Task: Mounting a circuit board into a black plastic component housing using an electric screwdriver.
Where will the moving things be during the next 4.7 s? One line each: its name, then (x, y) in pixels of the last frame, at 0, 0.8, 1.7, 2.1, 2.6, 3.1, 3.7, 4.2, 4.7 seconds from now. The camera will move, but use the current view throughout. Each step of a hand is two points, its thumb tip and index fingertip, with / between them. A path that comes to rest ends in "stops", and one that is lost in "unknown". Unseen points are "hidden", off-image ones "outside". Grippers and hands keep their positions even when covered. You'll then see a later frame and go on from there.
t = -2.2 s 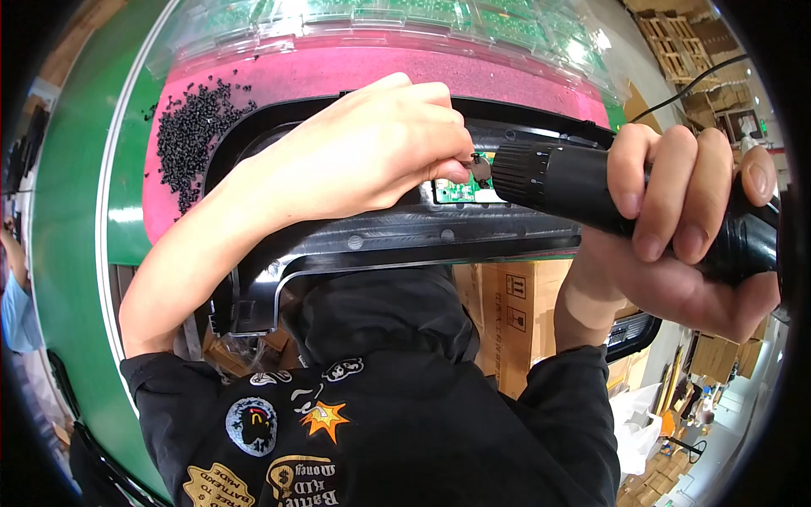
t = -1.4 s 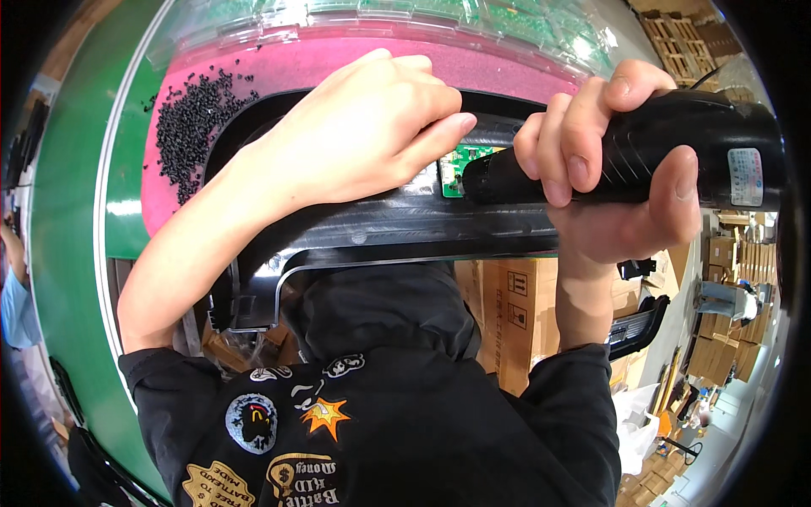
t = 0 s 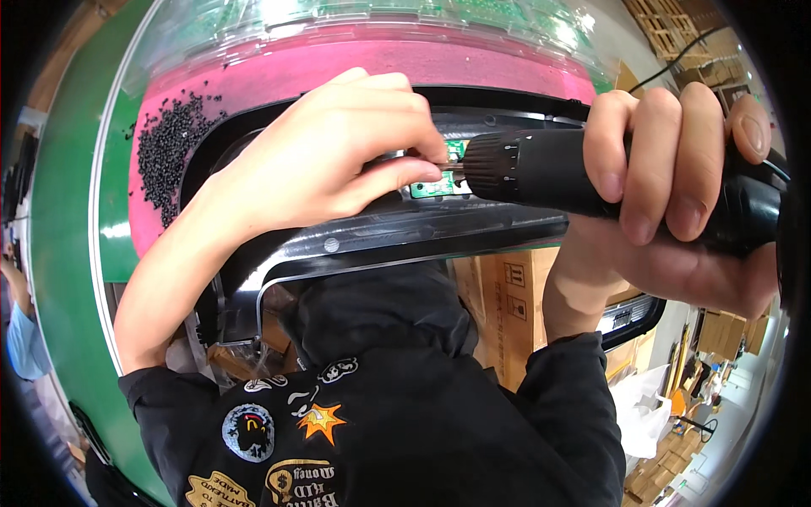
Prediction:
black electric screwdriver: (608, 177) (644, 141) (650, 126) (592, 82) (572, 90) (552, 98) stops
black plastic housing with circuit board: (380, 226) (380, 226) (380, 226) (409, 207) (394, 171) hidden hidden hidden (62, 381)
black plastic housing: (630, 317) (630, 317) (630, 317) (630, 317) (630, 317) (615, 325) (623, 322) (707, 246) (434, 210)
left hand: (416, 176)/(418, 155) (391, 190)/(431, 138) (186, 200)/(173, 236) (251, 322)/(255, 303) (121, 365)/(146, 315) (60, 360)/(63, 314) (53, 293)/(61, 259) (154, 288)/(185, 275) (243, 291)/(238, 265)
right hand: (751, 328)/(749, 143) (713, 142)/(643, 83) (694, 154)/(618, 93) (632, 35)/(620, 42) (730, 185)/(735, 168) (622, 295)/(638, 312) (599, 306)/(596, 313) (664, 305)/(664, 316) (586, 262)/(608, 249)

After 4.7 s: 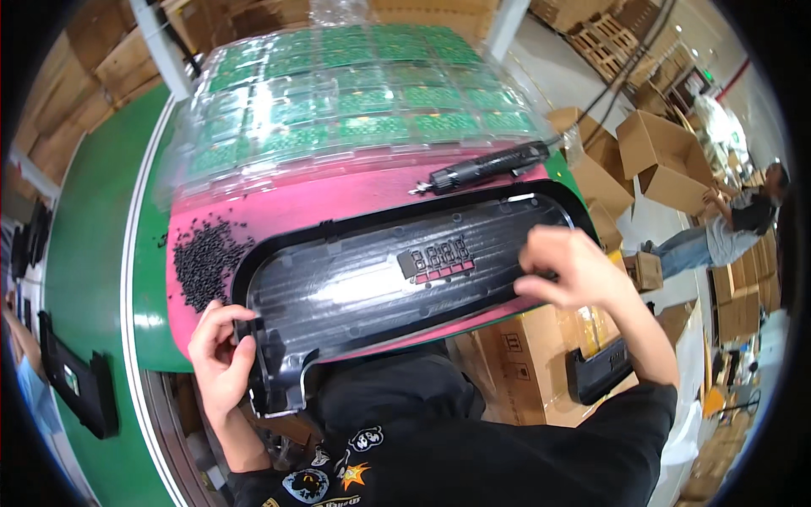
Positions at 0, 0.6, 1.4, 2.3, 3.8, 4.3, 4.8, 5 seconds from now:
black electric screwdriver: (488, 167) (488, 167) (488, 167) (488, 167) (475, 129) (477, 104) (473, 190) (469, 194)
black plastic housing: (399, 279) (370, 283) (340, 259) stops
green circuit board: hidden (406, 47) (354, 161) (397, 236) (374, 227) stops
left hand: (251, 338)/(248, 317) (244, 332)/(242, 328) (317, 264)/(278, 165) (362, 267)/(359, 225) (198, 224)/(201, 214) (275, 189)/(280, 178) (344, 226)/(348, 205) (347, 226)/(351, 206)
right hand: (525, 286)/(541, 269) (416, 63)/(395, 36) (364, 185)/(377, 72) (440, 253)/(435, 210) (504, 96)/(514, 90) (558, 62)/(478, 39) (642, 217)/(549, 127) (629, 232)/(538, 137)

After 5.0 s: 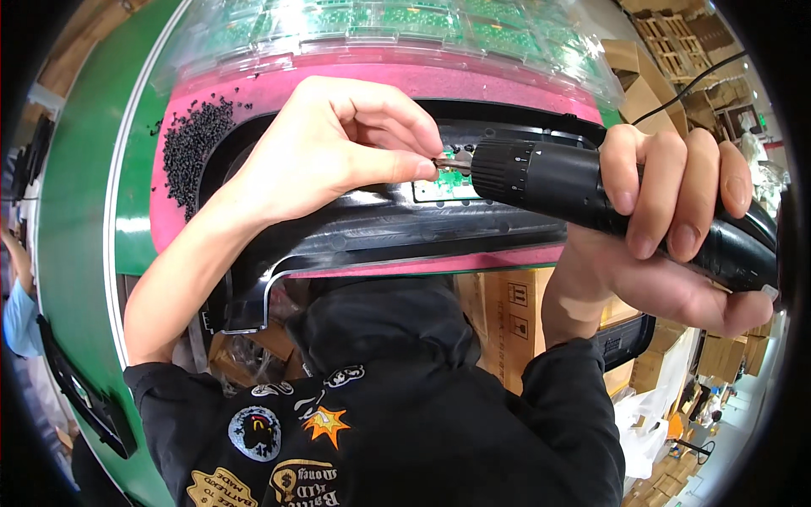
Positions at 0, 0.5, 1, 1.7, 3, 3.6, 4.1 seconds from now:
black electric screwdriver: (608, 193) (628, 169) (621, 109) (574, 85) (549, 74) (501, 62) (551, 80)
left hand: (418, 171)/(428, 145) (393, 153)/(406, 142) (393, 172)/(418, 157) (370, 175)/(415, 166) (391, 112)/(401, 97) (399, 132)/(391, 119) (393, 156)/(392, 146)
right hand: (746, 337)/(739, 207) (752, 306)/(716, 151) (720, 104)/(623, 56) (635, 36)/(549, 40) (646, 28)/(513, 20) (619, 82)/(533, 55) (678, 82)/(556, 22)

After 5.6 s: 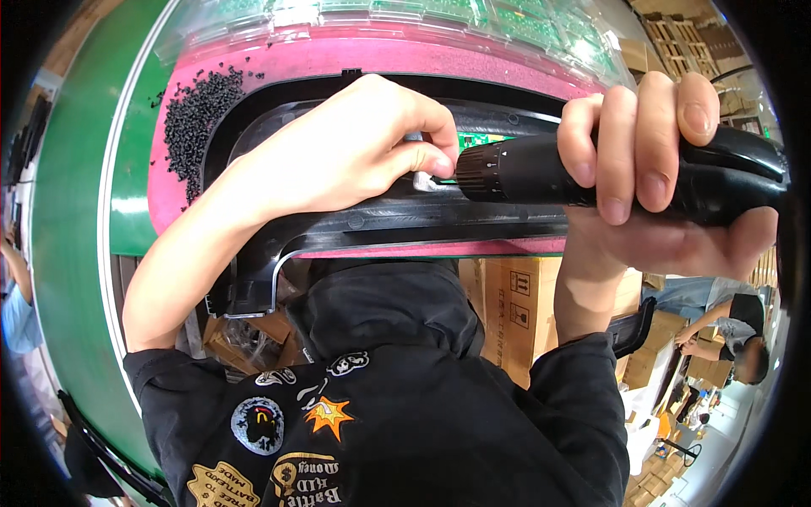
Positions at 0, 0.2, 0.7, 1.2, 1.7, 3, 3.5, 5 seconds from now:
black electric screwdriver: (615, 169) (618, 169) (595, 117) (585, 99) (608, 135) (641, 123) (654, 117) (572, 107)
black plastic housing: (632, 327) (632, 327) (632, 327) (632, 327) (632, 327) (632, 327) (632, 327) (604, 327)
left hand: (434, 166)/(431, 149) (433, 135)/(429, 120) (435, 112)/(420, 104) (432, 137)/(422, 124) (425, 174)/(419, 154) (421, 141)/(446, 118) (213, 43)/(212, 57) (48, 318)/(48, 291)
right hand: (758, 276)/(700, 129) (757, 275)/(656, 108) (726, 135)/(559, 50) (728, 177)/(537, 58) (758, 222)/(647, 65) (719, 139)/(631, 81) (716, 134)/(630, 85) (594, 309)/(599, 327)

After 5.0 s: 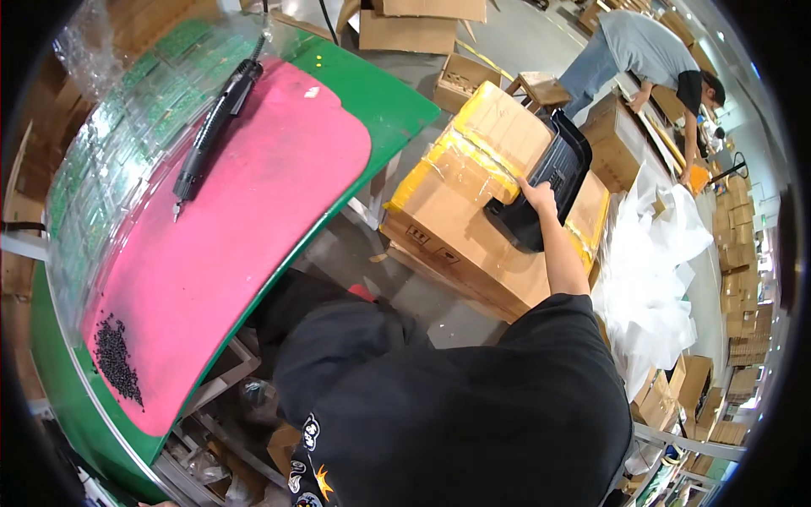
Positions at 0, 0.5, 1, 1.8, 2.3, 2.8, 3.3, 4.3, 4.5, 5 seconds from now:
black plastic housing: (547, 177) (537, 159) (387, 18) (117, 285) (185, 286) (181, 305) (153, 324) stops
green circuit board: hidden hidden hidden (188, 40) (188, 40) (159, 42) (71, 221) (212, 252) (211, 251) (195, 260)
right hand: (519, 176)/(545, 182) (531, 147)/(530, 153) (546, 141)/(548, 130) (224, 91)/(205, 73) (216, 34)/(188, 32) (182, 34)/(154, 31) (45, 200)/(38, 166) (260, 229)/(231, 197) (262, 229)/(230, 198) (258, 230)/(222, 190)

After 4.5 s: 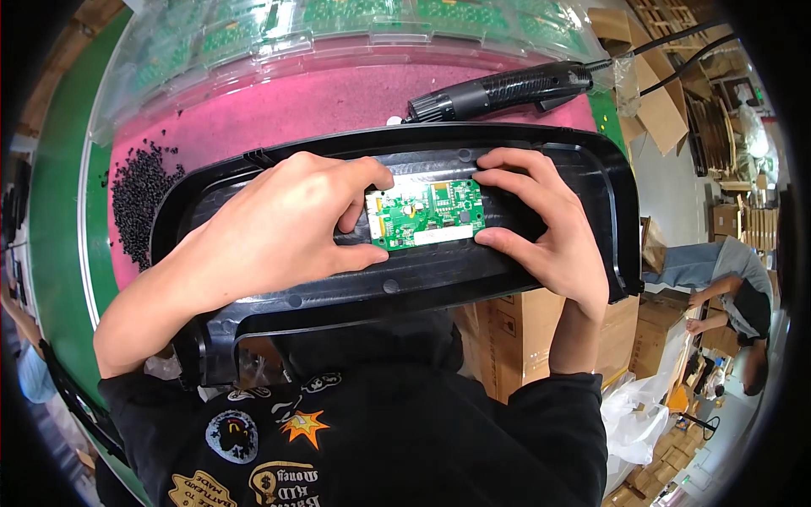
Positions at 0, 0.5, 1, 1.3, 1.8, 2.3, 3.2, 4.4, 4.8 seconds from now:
black electric screwdriver: (501, 93) (501, 93) (500, 91) (491, 33) (508, 31) (407, 141) (405, 184) (578, 87) (554, 83)
green circuit board: (426, 213) (398, 202) stops
left hand: (366, 250)/(384, 187) (340, 250)/(349, 168) (181, 167)/(170, 139) (176, 153)/(172, 137) (191, 126)/(192, 113) (265, 186)/(272, 161) (298, 215)/(313, 191) (367, 222)/(366, 207) (365, 216)/(358, 204)
right hand: (485, 238)/(486, 179) (481, 234)/(483, 160) (563, 81)/(559, 53) outside outside unknown

